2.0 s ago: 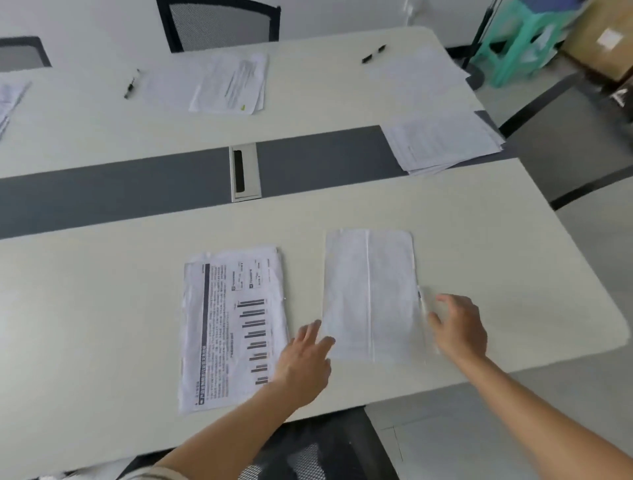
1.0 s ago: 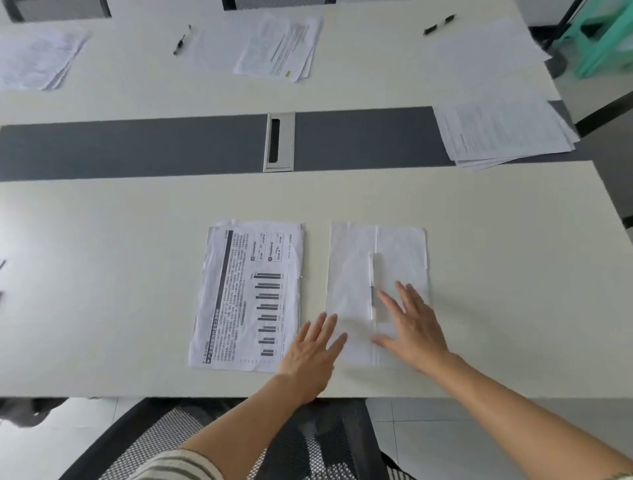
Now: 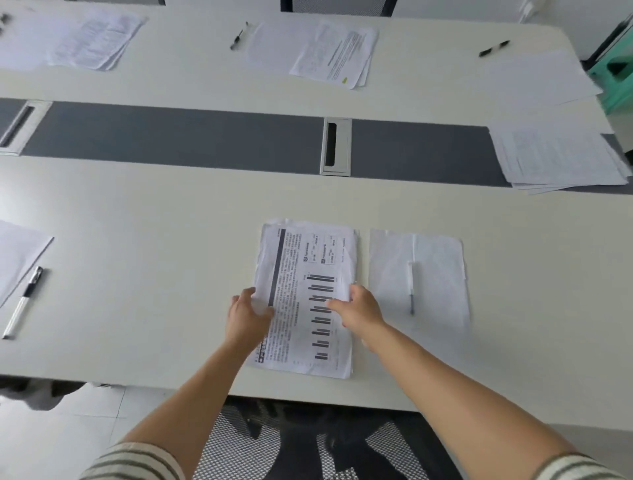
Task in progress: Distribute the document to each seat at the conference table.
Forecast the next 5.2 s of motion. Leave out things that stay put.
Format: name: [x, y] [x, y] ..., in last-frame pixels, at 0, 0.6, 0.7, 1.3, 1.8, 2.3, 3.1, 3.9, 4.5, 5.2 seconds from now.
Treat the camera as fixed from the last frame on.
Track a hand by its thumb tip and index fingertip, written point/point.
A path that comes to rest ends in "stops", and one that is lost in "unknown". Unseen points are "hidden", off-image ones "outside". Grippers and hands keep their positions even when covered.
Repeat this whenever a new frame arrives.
document stack with bar chart: [306, 297] [288, 265] [291, 233] [296, 271] [297, 282] [291, 277] [291, 277] [298, 251] stops
creased blank sheet: [419, 295] [419, 295] [419, 295] [419, 295] [419, 295] [419, 295] [389, 294] [391, 306] [391, 306] hidden
left hand: [270, 309]/[253, 289] [260, 278]/[263, 258] [252, 256]/[250, 232] [249, 281]/[250, 261] [257, 324]/[245, 294] [248, 337]/[244, 305] [254, 342]/[250, 302] [202, 418]/[208, 410] outside outside
right hand: [323, 301]/[338, 299] [312, 265]/[312, 263] [313, 253]/[310, 241] [307, 289]/[306, 270] [313, 282]/[324, 282] [298, 338]/[315, 297] [357, 330]/[374, 288] [333, 423]/[330, 409] outside outside

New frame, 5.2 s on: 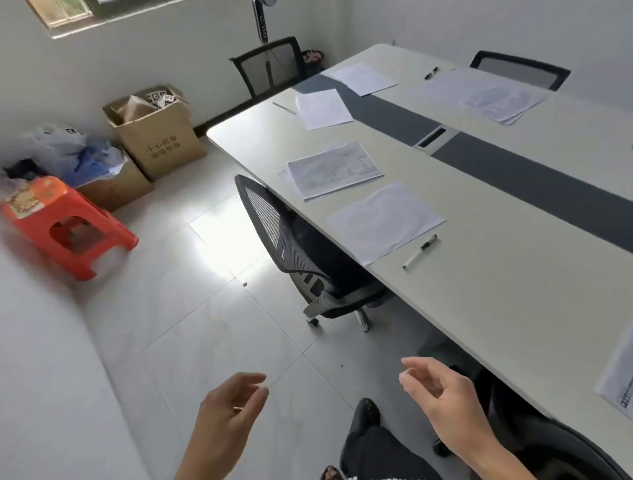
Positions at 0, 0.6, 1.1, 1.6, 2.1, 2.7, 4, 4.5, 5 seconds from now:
document stack with printed form and diagram: [332, 170] [332, 170] [332, 170] [332, 170] [332, 170] [332, 170] [334, 117] [328, 151] [327, 172]
blank white sheet: [385, 222] [385, 222] [385, 222] [383, 216] [381, 201] [379, 188] [362, 157] [362, 157] [373, 179]
white pen with black cap: [420, 252] [420, 252] [420, 252] [420, 252] [420, 245] [377, 204] hidden [375, 200] [375, 200]
left hand: [268, 394]/[272, 382] [262, 214]/[266, 208] [283, 180]/[289, 181] [322, 207]/[341, 202] [333, 212]/[351, 206] [335, 209]/[353, 201] [309, 98]/[316, 92] [313, 122]/[317, 123] [303, 180]/[319, 166]
right hand: [403, 381]/[399, 370] [338, 217]/[336, 210] [339, 218]/[342, 216] [348, 222]/[372, 213] [412, 241]/[420, 244] [377, 198]/[387, 199] [330, 123]/[334, 112] [344, 148]/[343, 148] [356, 193]/[379, 188]

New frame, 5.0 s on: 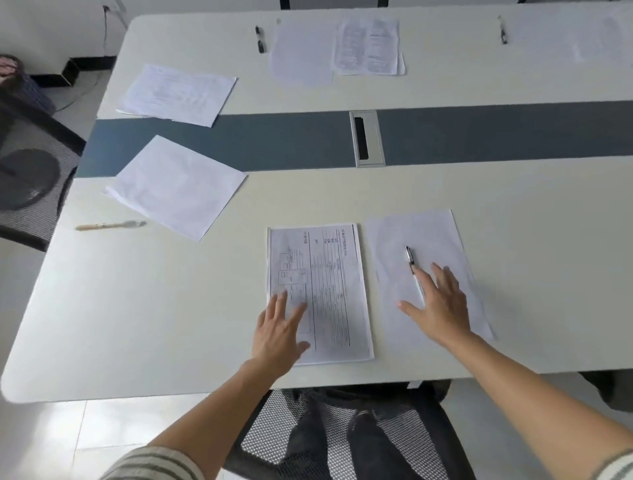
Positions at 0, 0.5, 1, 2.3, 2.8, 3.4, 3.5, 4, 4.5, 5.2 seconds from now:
blank white sheet: [428, 277] [417, 280] [419, 282] [408, 279] stops
black mesh office chair: [346, 440] [346, 440] [346, 440] [385, 450] [392, 463] [360, 432] stops
left hand: [311, 340]/[305, 297] [309, 336]/[305, 290] [305, 337]/[302, 289] outside outside outside outside outside outside outside
right hand: [400, 300]/[416, 268] [390, 326]/[416, 291] [393, 328]/[417, 292] outside outside/[423, 464] outside outside outside outside outside

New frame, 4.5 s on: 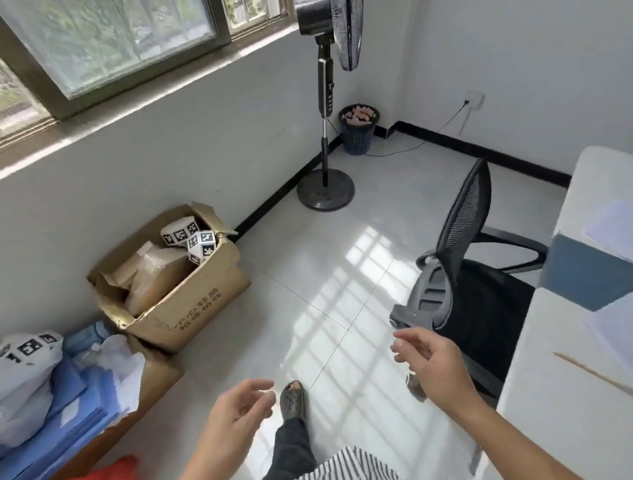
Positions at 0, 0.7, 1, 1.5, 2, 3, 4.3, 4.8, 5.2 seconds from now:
document stack with faint print: [613, 230] [613, 230] [613, 230] [613, 230] [613, 230] [613, 230] outside [630, 247] outside
blank white sheet: [615, 332] [615, 332] [615, 332] [615, 332] [615, 332] outside outside stops
orange and clear pen: [595, 373] [595, 373] [595, 373] [595, 373] [595, 373] [625, 376] outside stops
left hand: [270, 399]/[276, 395] [352, 180]/[356, 180] [411, 137]/[413, 139] [488, 121]/[496, 116] [555, 168]/[554, 175] [583, 258]/[607, 277] [622, 226]/outside [596, 223]/[612, 228] outside
right hand: [396, 345]/[393, 339] [435, 209]/[436, 203] [471, 170]/[474, 162] [516, 182]/[520, 177] [549, 254]/[556, 267] [602, 331]/[621, 357] outside outside outside

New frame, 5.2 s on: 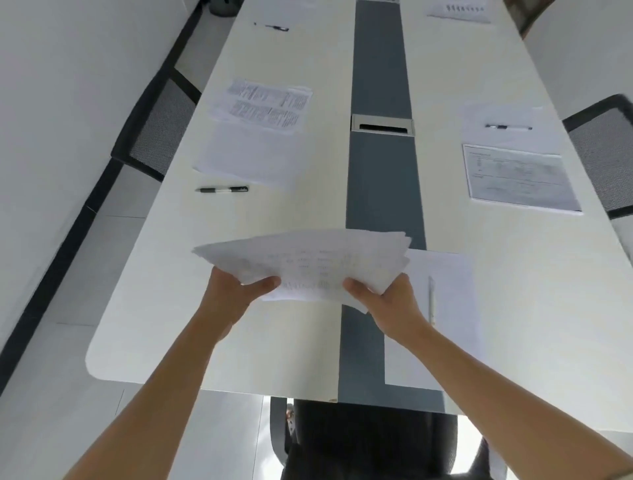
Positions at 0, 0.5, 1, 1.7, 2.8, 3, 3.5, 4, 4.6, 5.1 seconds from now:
document stack with faint print: [307, 265] [326, 284] [328, 303] [337, 302] [340, 292] stops
left hand: [279, 283]/[270, 255] [289, 297]/[280, 285] [309, 384]/[305, 344] [322, 362]/[320, 332] outside outside outside outside outside [7, 41]/[25, 50]
right hand: [347, 282]/[350, 279] [354, 290]/[356, 291] [372, 306]/[381, 303] [411, 356]/[424, 323] outside outside outside outside outside [99, 104]/[100, 102]

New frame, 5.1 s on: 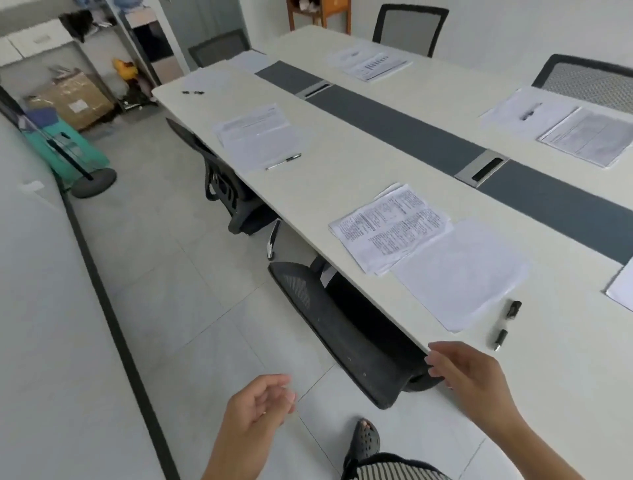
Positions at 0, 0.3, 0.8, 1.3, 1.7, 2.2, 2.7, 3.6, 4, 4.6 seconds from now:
document stack with two-column text: [391, 228] [391, 228] [391, 228] [386, 227] [385, 202] [396, 149] [367, 196] [383, 216] [388, 217] [384, 213]
blank white sheet: [462, 273] [462, 273] [462, 273] [462, 273] [462, 273] [462, 273] [462, 273] [457, 267] [448, 265] [446, 264]
black pen with pale middle: [507, 325] [507, 325] [507, 325] [507, 325] [507, 325] [507, 325] [507, 325] [507, 325] [507, 325] [488, 279]
left hand: [292, 397]/[294, 385] [281, 294]/[283, 290] [327, 204]/[329, 204] [365, 225]/[354, 211] [367, 206]/[369, 201] [350, 154]/[358, 145] [348, 169]/[351, 169] [345, 232]/[360, 220] stops
right hand: [432, 357]/[427, 353] [395, 282]/[395, 277] [390, 268]/[391, 260] [403, 290]/[406, 281] [427, 259]/[430, 255] [400, 164]/[403, 159] [388, 202]/[384, 198] [414, 270]/[439, 263] [403, 273]/[427, 265] [479, 279]/[483, 282]

